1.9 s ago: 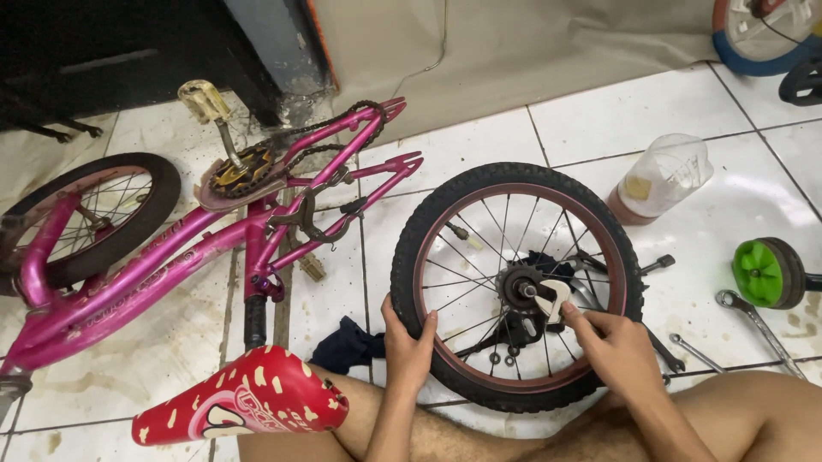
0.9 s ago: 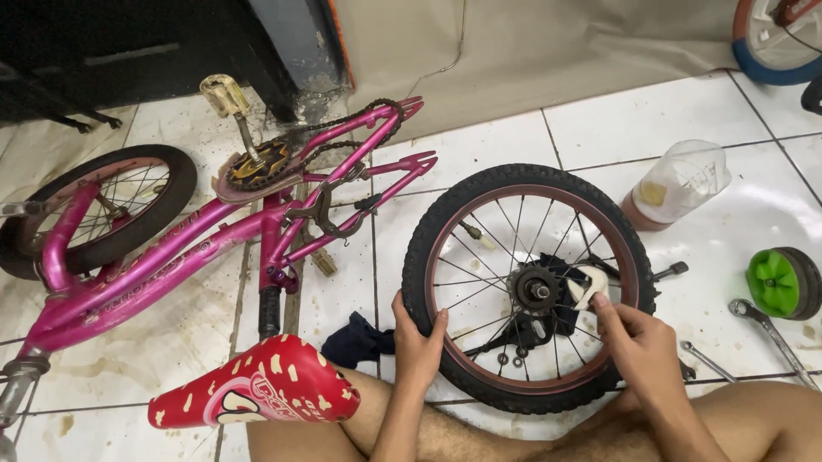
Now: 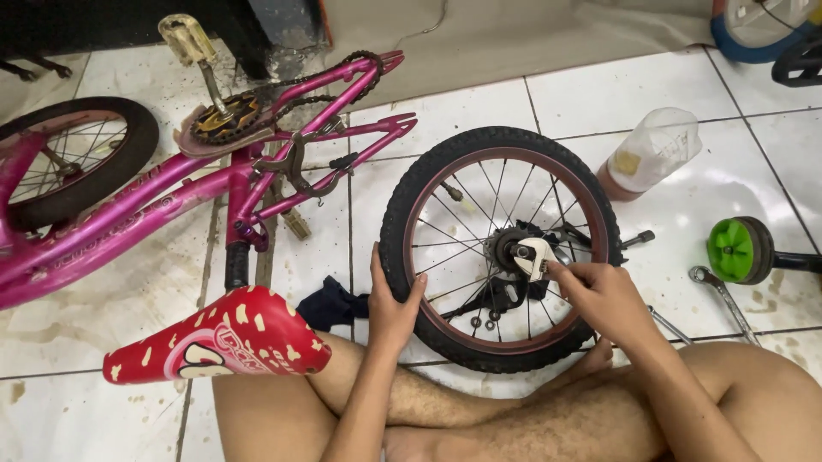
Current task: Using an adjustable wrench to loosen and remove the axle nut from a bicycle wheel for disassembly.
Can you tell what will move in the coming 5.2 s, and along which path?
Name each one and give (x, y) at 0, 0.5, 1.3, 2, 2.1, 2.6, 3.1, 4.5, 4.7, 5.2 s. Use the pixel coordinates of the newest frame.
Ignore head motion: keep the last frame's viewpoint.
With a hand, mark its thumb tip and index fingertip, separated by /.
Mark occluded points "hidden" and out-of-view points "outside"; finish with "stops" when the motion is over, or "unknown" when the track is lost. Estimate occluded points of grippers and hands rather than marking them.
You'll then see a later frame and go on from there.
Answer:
silver adjustable wrench: (560, 272) (564, 274) (565, 276) (576, 260) (575, 261) (581, 262) (574, 269) (572, 265) stops
right hand: (555, 271)/(568, 305) (559, 268)/(569, 306) (557, 270)/(567, 306) (561, 255)/(584, 289) (555, 259)/(592, 296) (566, 267)/(596, 291) (566, 268)/(580, 295) (558, 261)/(573, 292) (556, 261)/(575, 290) (548, 263)/(580, 291)

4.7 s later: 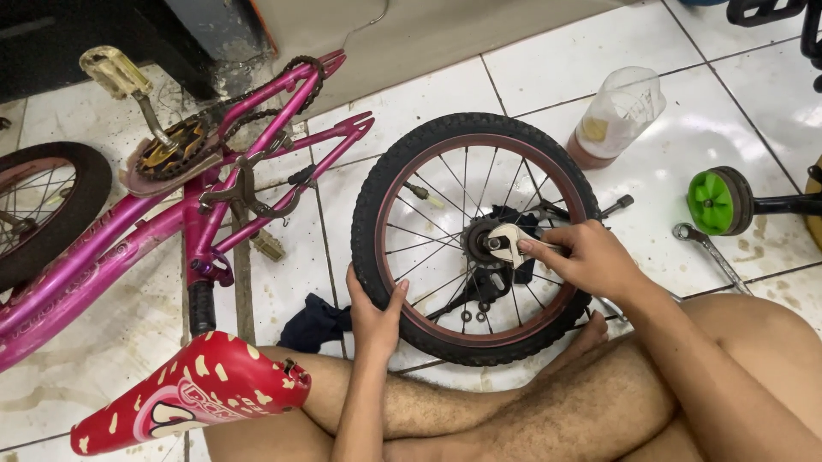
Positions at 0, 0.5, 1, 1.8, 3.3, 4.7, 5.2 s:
silver adjustable wrench: (542, 246) (539, 246) (541, 249) (539, 226) (554, 236) (540, 255) (543, 254)
left hand: (407, 280)/(356, 261) (405, 282)/(356, 263) (405, 280)/(356, 263) (407, 280)/(348, 255) (398, 274)/(349, 243) (400, 285)/(376, 268) (402, 285)/(376, 269)
right hand: (527, 247)/(551, 272) (520, 249)/(556, 273) (522, 281)/(552, 268) (543, 232)/(532, 220) (571, 202)/(534, 228) (522, 262)/(519, 263) (524, 259)/(519, 259)

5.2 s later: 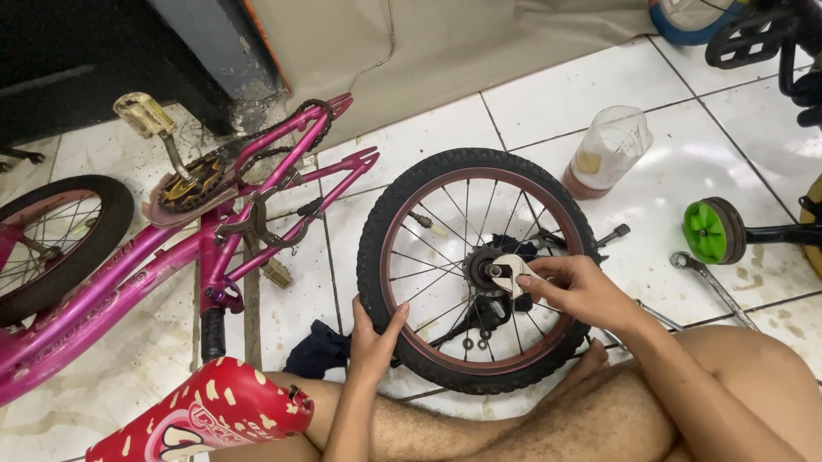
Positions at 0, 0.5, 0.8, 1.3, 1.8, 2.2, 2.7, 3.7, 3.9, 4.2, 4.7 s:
silver adjustable wrench: (541, 280) (543, 280) (544, 281) (546, 283) (550, 274) (542, 241) (514, 227) (531, 213) (540, 221) (563, 231) (559, 243)
right hand: (522, 285)/(518, 285) (522, 284)/(521, 283) (525, 285)/(522, 284) (526, 323)/(523, 269) (548, 289)/(536, 259) (536, 249)/(522, 236) (523, 243)/(503, 231) (524, 228)/(542, 210) (530, 232)/(529, 218) (551, 244)/(551, 228) (542, 254)/(549, 240)

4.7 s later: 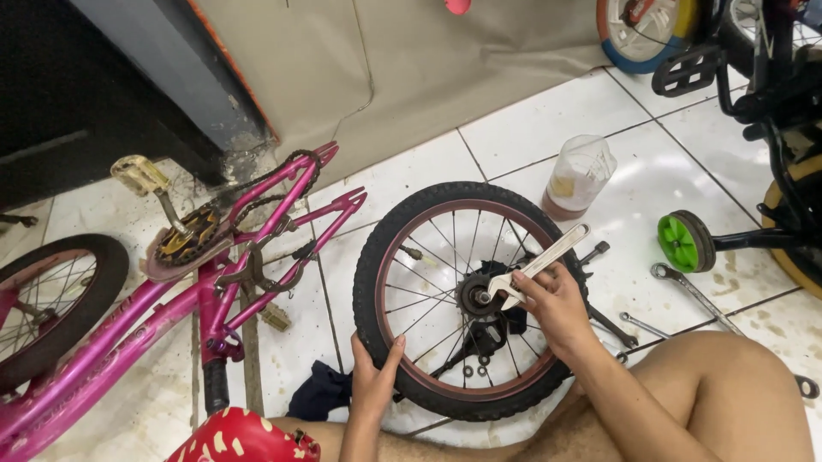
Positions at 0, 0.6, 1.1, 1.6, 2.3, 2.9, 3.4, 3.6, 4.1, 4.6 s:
right hand: (522, 278)/(528, 264) (517, 280)/(521, 259) (508, 286)/(519, 249) stops

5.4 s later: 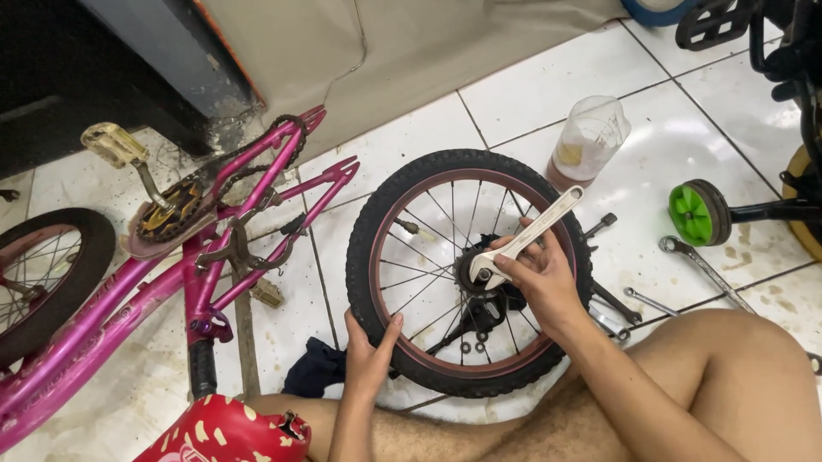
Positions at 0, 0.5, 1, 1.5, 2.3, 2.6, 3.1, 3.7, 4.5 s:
silver adjustable wrench: (525, 237) (533, 238) (535, 236) (539, 242) (539, 246) (538, 247) (532, 249) (544, 246) (541, 245)
right hand: (504, 263)/(524, 216) (515, 258)/(537, 217) (514, 256)/(536, 214) (522, 257)/(538, 229) (517, 260)/(537, 236) (516, 258)/(532, 239) (508, 263)/(527, 241) (525, 257)/(543, 235) (522, 261)/(541, 234)

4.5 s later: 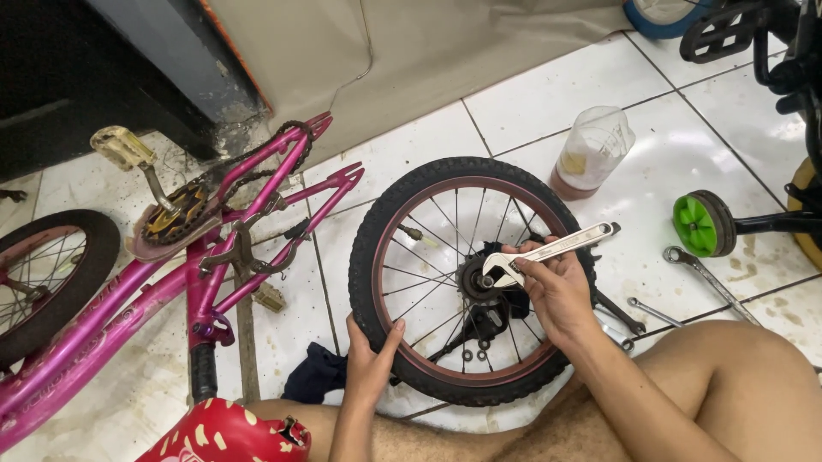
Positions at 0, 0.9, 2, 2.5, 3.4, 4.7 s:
right hand: (525, 267)/(544, 240) (525, 265)/(546, 233) (525, 260)/(542, 238) (521, 270)/(548, 240) (517, 273)/(542, 244) (511, 278)/(536, 248)

